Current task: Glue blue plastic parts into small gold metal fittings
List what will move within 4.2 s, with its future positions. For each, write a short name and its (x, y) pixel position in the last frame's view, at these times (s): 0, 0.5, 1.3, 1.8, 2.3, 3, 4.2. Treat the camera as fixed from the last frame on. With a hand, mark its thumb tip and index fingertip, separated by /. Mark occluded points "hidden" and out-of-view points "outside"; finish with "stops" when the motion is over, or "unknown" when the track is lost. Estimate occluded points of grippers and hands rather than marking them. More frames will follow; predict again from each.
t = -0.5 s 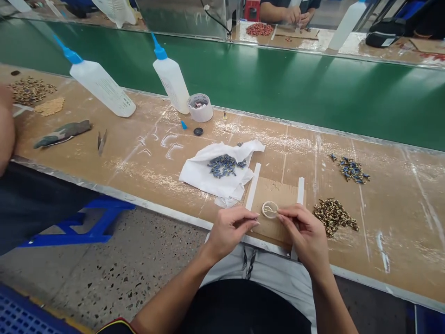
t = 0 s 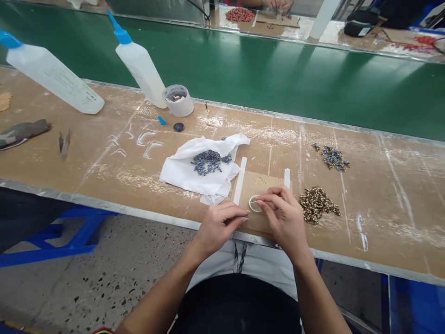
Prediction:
thin glue applicator stick: (256, 201) (266, 218) (263, 218) (257, 202) stops
small blue plastic part: (248, 216) (255, 219) (254, 220) (249, 216) (250, 213) (269, 239) (269, 256)
small gold metal fitting: hidden hidden hidden hidden (336, 205) (276, 236) (274, 252)
left hand: (248, 219)/(252, 217) (254, 221)/(257, 220) (254, 221)/(257, 221) (247, 219)/(253, 218) (248, 216)/(253, 215) (266, 244)/(273, 242) (259, 252)/(263, 267)
right hand: (264, 201)/(258, 201) (280, 217)/(277, 215) (269, 221)/(267, 217) (264, 207)/(261, 197) (344, 211)/(340, 207) (277, 240)/(277, 237) (275, 257)/(283, 272)

